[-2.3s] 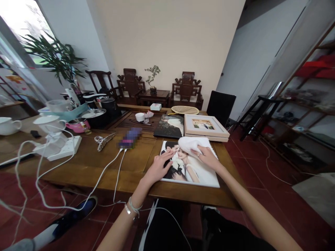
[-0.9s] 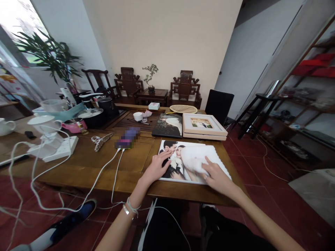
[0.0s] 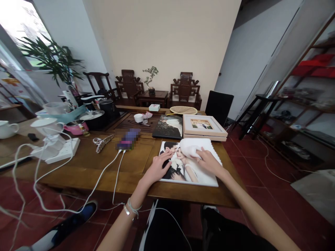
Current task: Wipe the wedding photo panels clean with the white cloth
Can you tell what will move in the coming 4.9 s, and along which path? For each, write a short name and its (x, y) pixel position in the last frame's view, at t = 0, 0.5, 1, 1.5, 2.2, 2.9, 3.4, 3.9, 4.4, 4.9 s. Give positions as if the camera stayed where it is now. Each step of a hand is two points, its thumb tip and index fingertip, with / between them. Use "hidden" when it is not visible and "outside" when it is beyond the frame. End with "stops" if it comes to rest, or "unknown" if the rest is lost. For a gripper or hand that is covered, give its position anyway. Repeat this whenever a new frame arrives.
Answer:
white cloth: (196, 148) (194, 165) (194, 157) (192, 150) (197, 167) (181, 173) (191, 147) (192, 145) (207, 175) (200, 146)
left hand: (171, 162)/(176, 155) (172, 162)/(176, 156) (172, 162)/(176, 156) (172, 162)/(176, 156) (171, 161)/(176, 155) (165, 155)/(168, 146) (172, 162)/(175, 156) stops
right hand: (198, 158)/(193, 160) (199, 175)/(198, 180) (194, 170)/(189, 173) (195, 160)/(190, 161) (207, 183)/(203, 188) (190, 188)/(186, 194) (189, 153)/(186, 155) (195, 153)/(189, 153) (213, 194)/(210, 200) (199, 154)/(194, 156)

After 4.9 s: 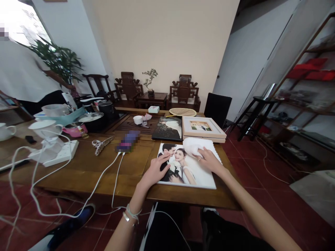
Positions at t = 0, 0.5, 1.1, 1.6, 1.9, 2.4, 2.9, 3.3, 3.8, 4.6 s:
white cloth: (199, 148) (195, 169) (199, 158) (195, 150) (194, 155) (197, 154) (182, 174) (186, 146) (197, 151) (246, 156)
white wedding photo panel with yellow stand: (185, 165) (184, 165) (185, 165) (186, 165) (186, 165) (185, 165) (184, 164) (185, 165) (184, 166) (210, 147)
left hand: (170, 165)/(173, 156) (170, 164)/(173, 157) (169, 164)/(173, 156) (170, 164)/(173, 157) (169, 164)/(173, 156) (170, 164)/(174, 157) (164, 156)/(167, 148) (169, 163)/(174, 155) (168, 156)/(170, 149) (170, 161)/(168, 156)
right hand: (199, 156)/(194, 158) (199, 185)/(193, 185) (198, 174)/(193, 173) (195, 160)/(190, 159) (191, 171)/(187, 169) (196, 166)/(192, 165) (187, 188)/(184, 191) (186, 152)/(183, 156) (196, 161)/(190, 159) (216, 156)/(222, 152)

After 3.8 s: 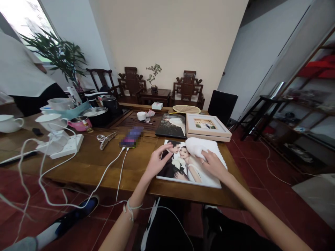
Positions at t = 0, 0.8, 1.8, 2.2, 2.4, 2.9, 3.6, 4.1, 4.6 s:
white cloth: (202, 149) (256, 157) (222, 153) (212, 157) (211, 157) (210, 154) (212, 164) (209, 163) (203, 149)
white wedding photo panel with yellow stand: (189, 164) (216, 146) (191, 163) (187, 161) stops
left hand: (173, 153)/(175, 146) (174, 158)/(172, 153) (169, 151)/(169, 151) (171, 150)/(170, 151) (172, 157)/(167, 150) (173, 160)/(172, 150) (171, 159)/(173, 151) stops
right hand: (200, 159)/(194, 157) (223, 155)/(229, 151) (226, 168)/(224, 176) (219, 173)/(212, 176) (219, 174)/(209, 175) (215, 168)/(204, 165) (218, 180)/(203, 178) (215, 181)/(203, 180) (204, 163)/(193, 156)

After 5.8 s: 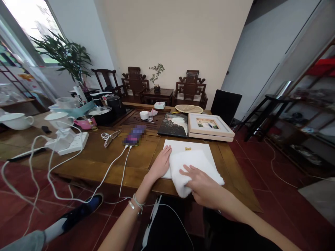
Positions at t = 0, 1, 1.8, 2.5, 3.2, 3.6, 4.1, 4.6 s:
white cloth: (193, 169) (191, 160) (210, 152) (205, 146) (211, 159) (210, 156) (210, 156) (213, 168)
white wedding photo panel with yellow stand: (188, 161) (188, 161) (190, 162) (189, 162) (189, 168) (190, 167) (191, 164) (189, 162)
right hand: (196, 190)/(184, 187) (193, 170)/(188, 171) (214, 167)/(206, 166) (206, 158)/(199, 155) (211, 175)/(203, 173) (207, 172)/(199, 168) (208, 171)/(203, 168) (214, 186)/(204, 184)

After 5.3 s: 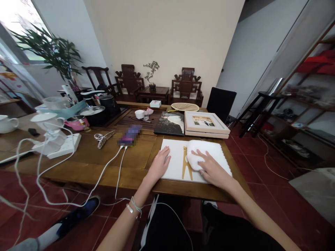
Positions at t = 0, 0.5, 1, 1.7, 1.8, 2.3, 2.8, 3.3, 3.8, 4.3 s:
white cloth: (206, 155) (204, 154) (208, 166) (193, 149) (192, 157) (192, 147) (192, 172) (189, 149) (187, 155) (181, 141)
right hand: (204, 170)/(197, 170) (206, 168)/(199, 168) (211, 184)/(203, 185) (190, 162)/(184, 159) (192, 173)/(184, 171) (192, 159)/(186, 159) (196, 191)/(186, 190) (184, 162)/(178, 158) (191, 166)/(187, 167) (179, 149)/(177, 150)

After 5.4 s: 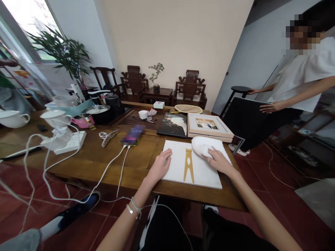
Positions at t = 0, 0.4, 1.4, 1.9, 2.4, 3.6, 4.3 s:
white cloth: (207, 147) (212, 173) (212, 177) (200, 151) (199, 165) (189, 150) (184, 144)
left hand: (170, 158)/(174, 153) (171, 158)/(175, 153) (171, 158)/(175, 153) (171, 158)/(175, 153) (171, 158)/(175, 153) (169, 154)/(172, 146) (171, 158)/(175, 154)
right hand: (209, 157)/(204, 159) (222, 193)/(216, 195) (224, 195)/(220, 199) (196, 163)/(190, 162) (202, 181)/(195, 183) (187, 163)/(181, 161) (181, 151)/(179, 154)

